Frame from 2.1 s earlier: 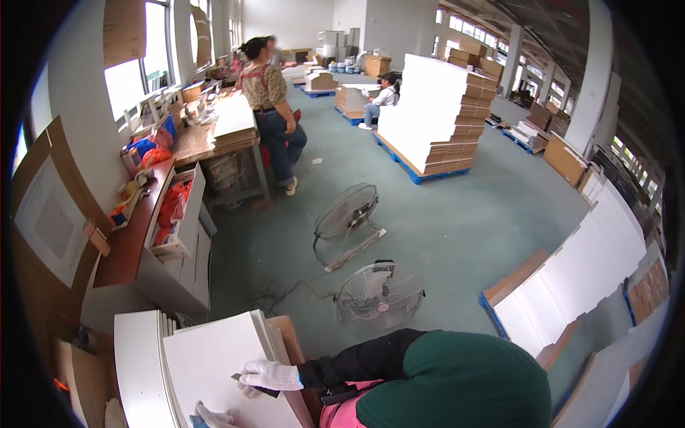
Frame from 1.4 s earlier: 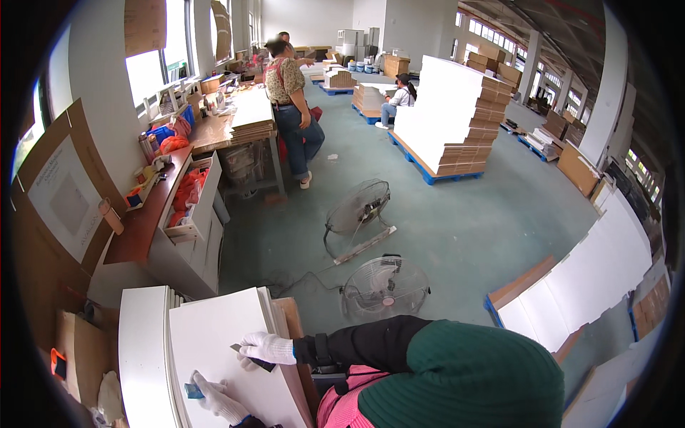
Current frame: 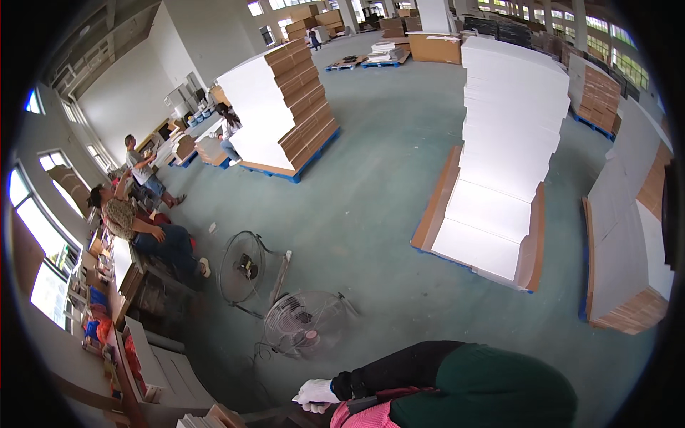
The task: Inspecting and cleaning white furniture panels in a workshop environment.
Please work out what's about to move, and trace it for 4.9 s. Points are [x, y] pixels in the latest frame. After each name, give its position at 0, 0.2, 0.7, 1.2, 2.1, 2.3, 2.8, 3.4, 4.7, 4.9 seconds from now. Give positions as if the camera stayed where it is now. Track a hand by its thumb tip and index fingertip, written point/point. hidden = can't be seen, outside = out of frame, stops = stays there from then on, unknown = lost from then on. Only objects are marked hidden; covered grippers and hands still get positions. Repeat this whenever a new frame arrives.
black-handled scraper blade: hidden [300, 404] outside [186, 409] hidden hidden hidden outside outside [165, 421]
right hand: [298, 403]/[301, 405] [299, 405]/[308, 407] outside [187, 410]/[188, 406] unknown

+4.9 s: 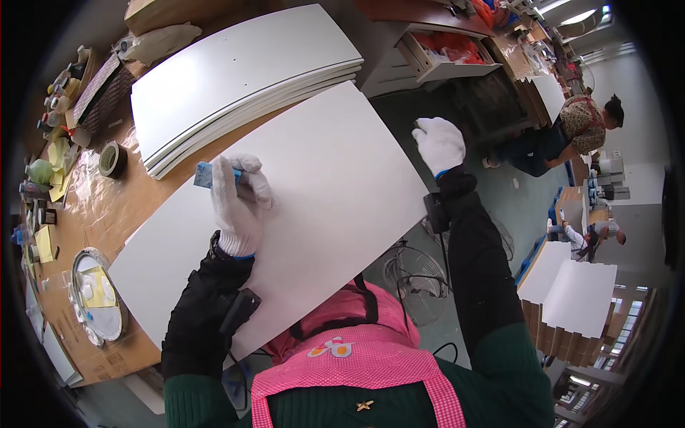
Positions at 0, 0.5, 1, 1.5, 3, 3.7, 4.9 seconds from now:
small blue block: [205, 175] [197, 182] [203, 182] [203, 184] [204, 182] [193, 185] [163, 345]
black-handled scraper blade: [416, 125] [402, 98] [399, 88] [380, 81] [391, 79] [322, 202] [167, 253]
white furniture panel: [284, 214] [284, 214] [285, 216] [284, 219] [286, 217] [284, 216] [259, 233]
left hand: [215, 158]/[255, 165] [203, 160]/[240, 168] [206, 157]/[241, 166] [206, 159]/[241, 166] [213, 159]/[246, 168] [202, 163]/[236, 171] [168, 330]/[168, 321]
right hand: [413, 126]/[419, 126] [397, 99]/[399, 94] [393, 94]/[396, 87] [378, 85]/[381, 80] [385, 84]/[388, 77] [340, 195]/[333, 181] [170, 257]/[173, 245]

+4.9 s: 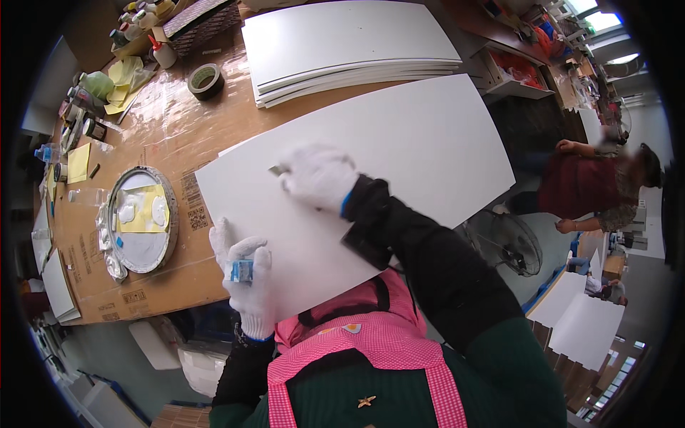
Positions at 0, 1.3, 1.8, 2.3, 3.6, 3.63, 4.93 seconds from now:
small blue block: [242, 271] [246, 283] [245, 280] [242, 285] [257, 269] stops
black-handled scraper blade: [279, 170] [340, 141] [241, 199] [308, 153] [231, 195] [227, 193] [246, 194]
white furniture panel: [359, 182] [331, 189] [346, 183] [332, 192] [331, 193] [328, 196] [315, 195]
left hand: [258, 252]/[258, 243] [261, 255]/[261, 258] [264, 254]/[264, 256] [255, 259]/[260, 260] [272, 253]/[273, 255] stops
right hand: [285, 173]/[288, 164] [328, 120]/[340, 123] [232, 191]/[243, 185] [287, 126]/[300, 126] [199, 185]/[212, 173] [203, 176]/[216, 165] [214, 184]/[222, 175]

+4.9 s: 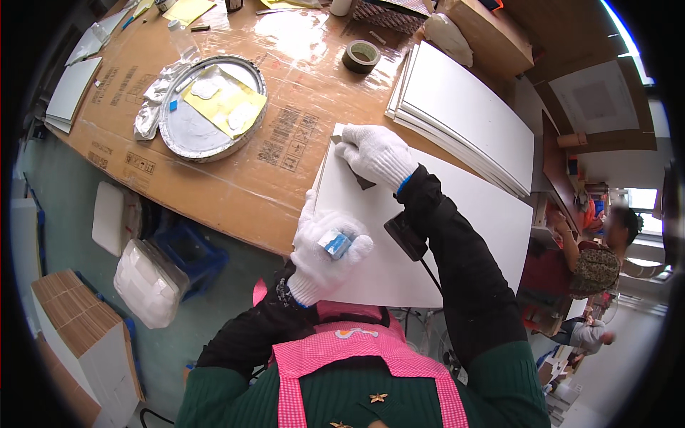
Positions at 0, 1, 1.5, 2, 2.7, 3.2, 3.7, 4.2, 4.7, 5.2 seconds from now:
small blue block: [336, 245] [256, 200] [214, 107] [262, 99] [221, 107] [337, 92] [392, 133] [389, 131] [389, 124] [368, 122]
black-handled scraper blade: [359, 173] [341, 213] [356, 224] [393, 172] [322, 219] [317, 287] [334, 274] [340, 272] [319, 293] [468, 288]
white furniture panel: [428, 223] [420, 220] [420, 220] [420, 220] [420, 220] [422, 233] [424, 233] [424, 239] [430, 243] [430, 244]
left hand: [365, 238]/[358, 239] [279, 192]/[298, 207] [242, 97]/[260, 105] [294, 90]/[313, 109] [243, 94]/[269, 107] [368, 100]/[367, 111] [417, 152]/[393, 146] [409, 151]/[385, 145] [413, 147]/[383, 144] [391, 137]/[378, 142]
right hand: [344, 143]/[349, 141] [338, 188]/[336, 185] [353, 214]/[352, 218] [381, 157]/[383, 161] [318, 196]/[327, 192] [337, 279]/[338, 273] [354, 276]/[353, 265] [348, 286]/[350, 275] [341, 298]/[339, 285] [471, 279]/[468, 277]

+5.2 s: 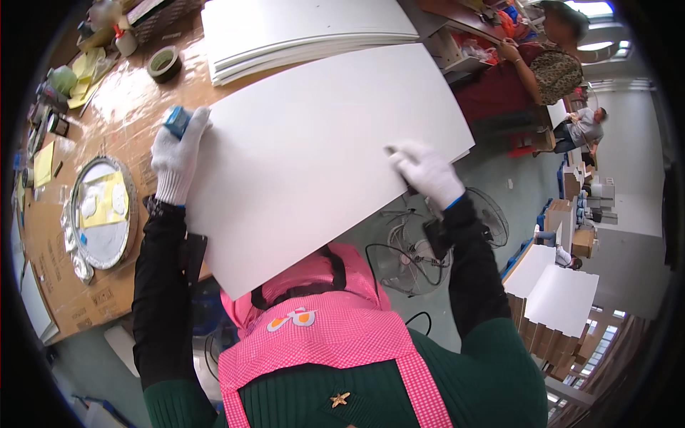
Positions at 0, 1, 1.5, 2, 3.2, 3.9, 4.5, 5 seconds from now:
small blue block: [177, 121] [172, 129] [170, 134] [171, 131] [166, 134] [172, 135] stops
black-handled scraper blade: [401, 168] [428, 156] [438, 152] [290, 183] [261, 138] [436, 58] [275, 93] [446, 71]
white furniture panel: [326, 158] [337, 147] [330, 143] [344, 143] [350, 131] [340, 128] [352, 125] [340, 130]
left hand: [200, 113]/[202, 123] [198, 119]/[199, 127] [194, 122]/[194, 130] [190, 122]/[191, 134] [189, 126]/[196, 134] [199, 128]/[202, 137] [193, 127]/[199, 136] [195, 129]/[199, 142]
right hand: [396, 158]/[394, 157] [250, 296]/[248, 288] [437, 149]/[438, 153] [302, 183]/[306, 177] [252, 112]/[237, 127] [447, 45]/[437, 42] [275, 63]/[261, 73] [454, 59]/[444, 56]

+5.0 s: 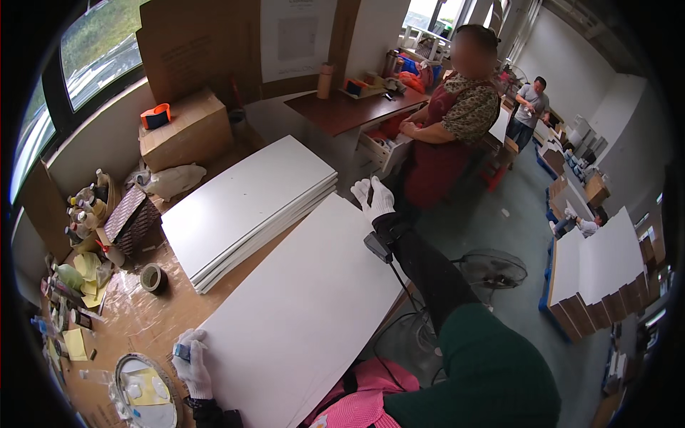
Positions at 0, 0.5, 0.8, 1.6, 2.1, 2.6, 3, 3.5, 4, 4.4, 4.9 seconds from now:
black-handled scraper blade: [370, 194] [319, 263] [410, 216] [438, 235] [354, 313] [430, 237] [340, 321] [334, 327] [333, 326] [337, 326] [339, 319]
left hand: [196, 343]/[204, 350] [194, 342]/[201, 343] [197, 341]/[202, 336] stops
right hand: [371, 178]/[362, 181] [313, 243]/[296, 251] [413, 200]/[403, 201] [440, 221]/[432, 221] [349, 294]/[323, 296] [435, 224]/[422, 221] [337, 299]/[315, 298] [326, 308]/[304, 315] [327, 312]/[311, 315] [329, 306]/[324, 324] [344, 296]/[326, 320]

